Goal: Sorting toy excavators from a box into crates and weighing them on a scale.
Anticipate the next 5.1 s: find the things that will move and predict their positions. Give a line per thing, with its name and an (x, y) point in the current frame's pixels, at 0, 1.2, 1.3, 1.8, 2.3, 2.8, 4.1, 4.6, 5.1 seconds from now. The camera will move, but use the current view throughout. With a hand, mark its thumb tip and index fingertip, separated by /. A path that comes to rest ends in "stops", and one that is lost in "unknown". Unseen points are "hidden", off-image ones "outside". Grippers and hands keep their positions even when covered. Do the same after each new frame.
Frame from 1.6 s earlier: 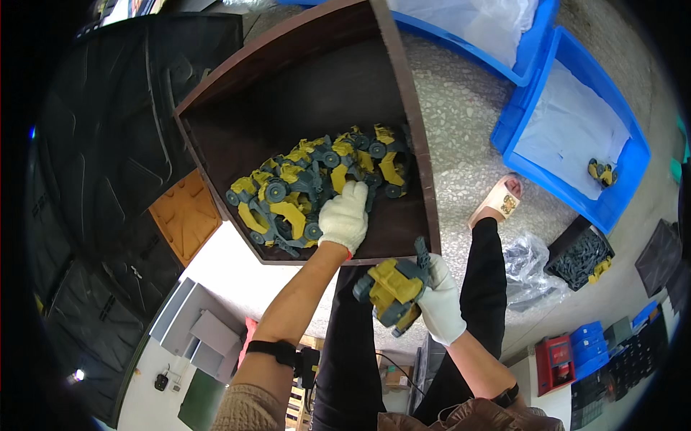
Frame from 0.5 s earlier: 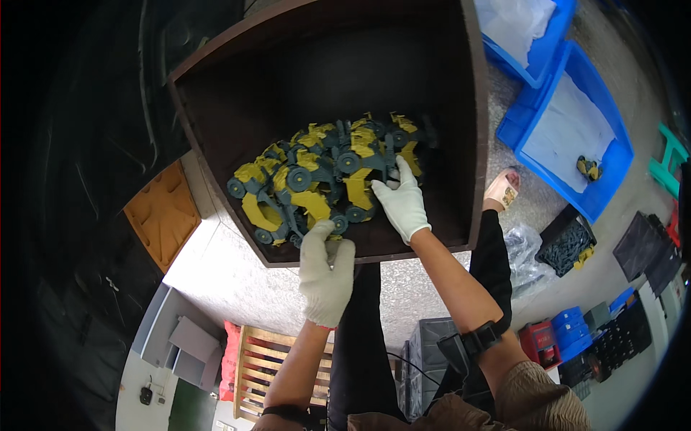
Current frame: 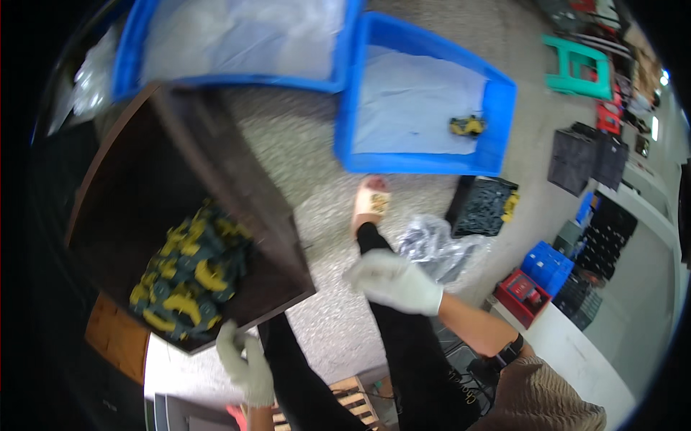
yellow and grey toy excavator: (468, 126) (472, 135) (488, 137) (303, 312) (205, 285) (198, 295) hidden hidden hidden
blue crate with smooth paper liner: (423, 99) (423, 99) (423, 99) (423, 99) (423, 99) (423, 99) (415, 105) (479, 127) (533, 146)
blue crate with crumpled white liner: (240, 38) (240, 38) (240, 38) (240, 38) (240, 38) (240, 38) (240, 38) (291, 16) (317, 27)
left hand: (249, 340)/(233, 325) (303, 354)/(291, 348) (304, 354)/(291, 348) (213, 338)/(191, 332) (192, 310)/(164, 296) (192, 312)/(163, 300) (329, 295)/(312, 284) (249, 85)/(258, 91) (313, 129)/(313, 131)
right hand: (358, 287)/(347, 276) (479, 124)/(480, 122) (490, 124)/(493, 120) (343, 335)/(344, 338) (230, 304)/(224, 301) (229, 310)/(220, 302) (387, 171)/(385, 168) (458, 191)/(452, 188) (501, 271)/(498, 264)

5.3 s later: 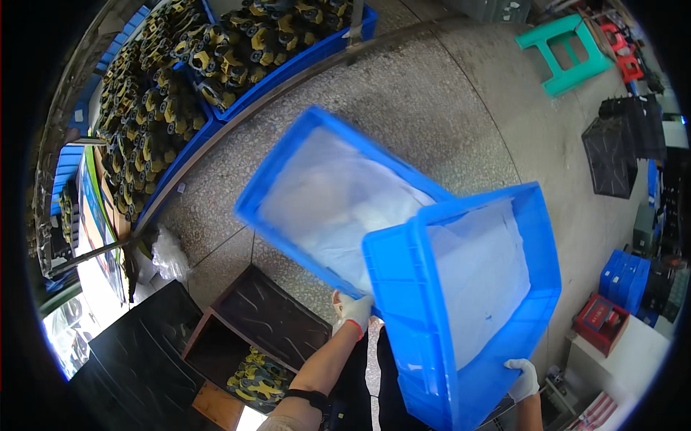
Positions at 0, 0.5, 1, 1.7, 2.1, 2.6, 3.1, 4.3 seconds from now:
blue crate with smooth paper liner: (464, 296) (483, 248) (470, 186) (469, 186) (455, 186) (456, 178) (458, 175) (448, 160)
blue crate with crumpled white liner: (337, 205) (456, 143) (453, 105) stops
left hand: (370, 294)/(351, 284) (382, 193)/(380, 190) (352, 219)/(370, 220) (394, 264)/(383, 256) (395, 262)/(383, 258) (387, 258)/(373, 247) (393, 251)/(386, 247) (397, 242)/(391, 242)
right hand: (513, 364)/(506, 364) (522, 312)/(518, 311) (497, 258)/(495, 257) (481, 260)/(480, 258) (484, 263)/(483, 262) (477, 255)/(476, 253) (475, 257)/(474, 255) (402, 273)/(400, 273)

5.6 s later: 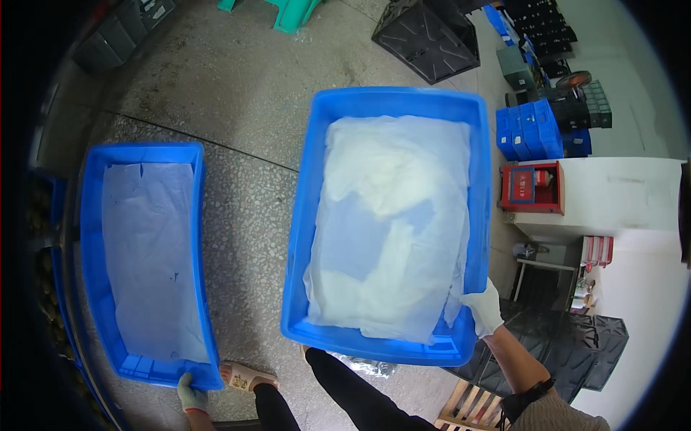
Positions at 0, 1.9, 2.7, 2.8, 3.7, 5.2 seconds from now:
blue crate with crumpled white liner: (389, 226) hidden hidden hidden (402, 102) (402, 102)
clear plastic bag: (367, 366) (392, 337) (365, 371) (346, 381) (355, 371) hidden
left hand: (187, 374)/(188, 365) (217, 411)/(213, 405) (202, 407)/(196, 401) (204, 409)/(198, 402) outside/(248, 421) unknown
right hand: (460, 293)/(463, 275) (419, 317)/(426, 309) (388, 348)/(400, 331) (367, 368)/(378, 354) (385, 341)/(387, 334) (416, 306)/(405, 314)

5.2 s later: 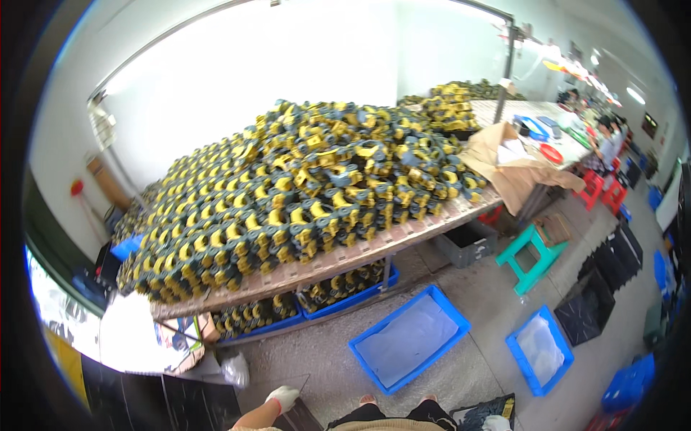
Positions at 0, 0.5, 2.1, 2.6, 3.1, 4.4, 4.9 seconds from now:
left hand: (296, 402)/(294, 398) (335, 412)/(329, 406) (386, 416)/(379, 416) (372, 413)/(373, 412) (359, 412)/(358, 410) (499, 290)/(492, 298) (497, 212)/(485, 216)
right hand: (490, 421)/(482, 423) (548, 350)/(544, 350) (538, 386)/(537, 386) (523, 386)/(520, 387) (506, 373)/(504, 373) (558, 264)/(556, 262) (543, 188)/(546, 197)

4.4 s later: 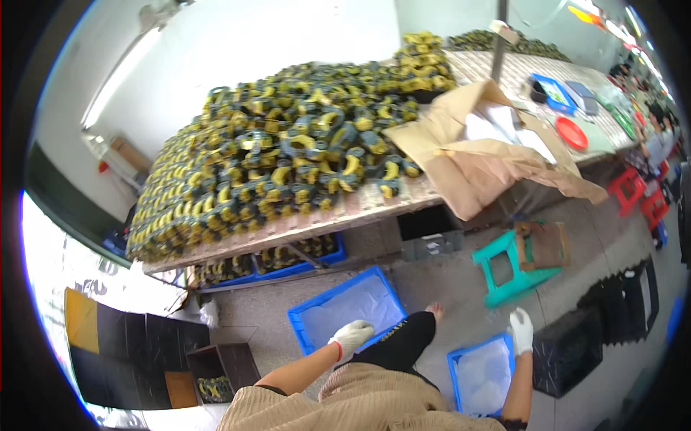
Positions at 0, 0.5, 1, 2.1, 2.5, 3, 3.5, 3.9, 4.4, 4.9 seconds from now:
brown paper package of white sheets: (491, 149) (491, 149) (479, 148) (490, 145) (482, 166) (476, 172) (473, 180) (469, 195) stops
silver smartphone: hidden (503, 104) (503, 104) (503, 104) (504, 106) (501, 109) (512, 102) (517, 96) (507, 97) (504, 93)
left hand: (372, 331)/(371, 333) (428, 220)/(418, 220) (421, 187)/(415, 192) (441, 188)/(431, 192) (428, 208)/(417, 213) (431, 212)/(423, 219) (427, 214)/(424, 222) (422, 226)/(419, 233) (420, 224)/(418, 230) (422, 219)/(418, 225)
right hand: (510, 316)/(514, 309) (530, 189)/(541, 202) (509, 182)/(514, 184) (525, 127)/(523, 120) (512, 120)/(508, 112) (505, 121)/(500, 112) (510, 110)/(507, 112) (519, 103)/(512, 108) (506, 113)/(508, 103) (501, 112)/(507, 105)

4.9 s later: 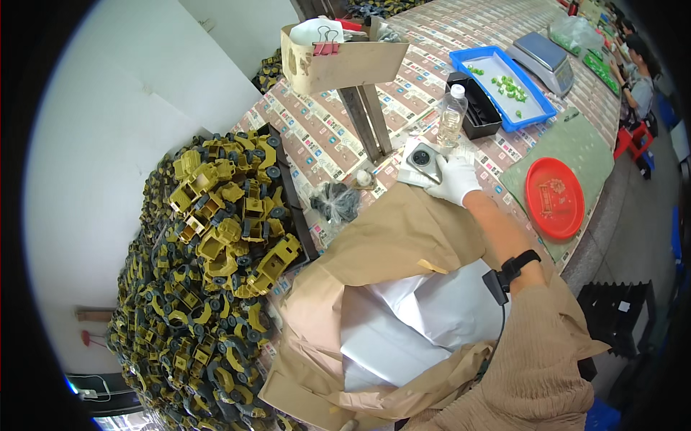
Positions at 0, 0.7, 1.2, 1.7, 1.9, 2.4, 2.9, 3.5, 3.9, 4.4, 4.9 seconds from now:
blue crate with smooth paper liner: outside outside outside outside outside outside outside outside outside outside (352, 427)
brown paper package of white sheets: (405, 321) (402, 317) (406, 312) (402, 333) (420, 338) (486, 267) (439, 303) (439, 303) (439, 303) hidden hidden
silver smartphone: (431, 167) (416, 157) (424, 166) (424, 166) (424, 166) hidden hidden hidden hidden hidden hidden
left hand: (351, 422)/(352, 418) (353, 424)/(353, 421) (352, 424)/(347, 418) outside outside/(397, 430) (418, 417)/(417, 401) outside outside outside outside (481, 403)/(489, 396)
right hand: (430, 190)/(441, 161) (413, 176)/(429, 155) (439, 196)/(460, 175) (432, 372)/(427, 324) outside/(406, 414) (565, 293)/(566, 278) (563, 211)/(562, 207) (451, 255)/(455, 229) outside (373, 402)/(373, 393) (360, 381)/(365, 377)

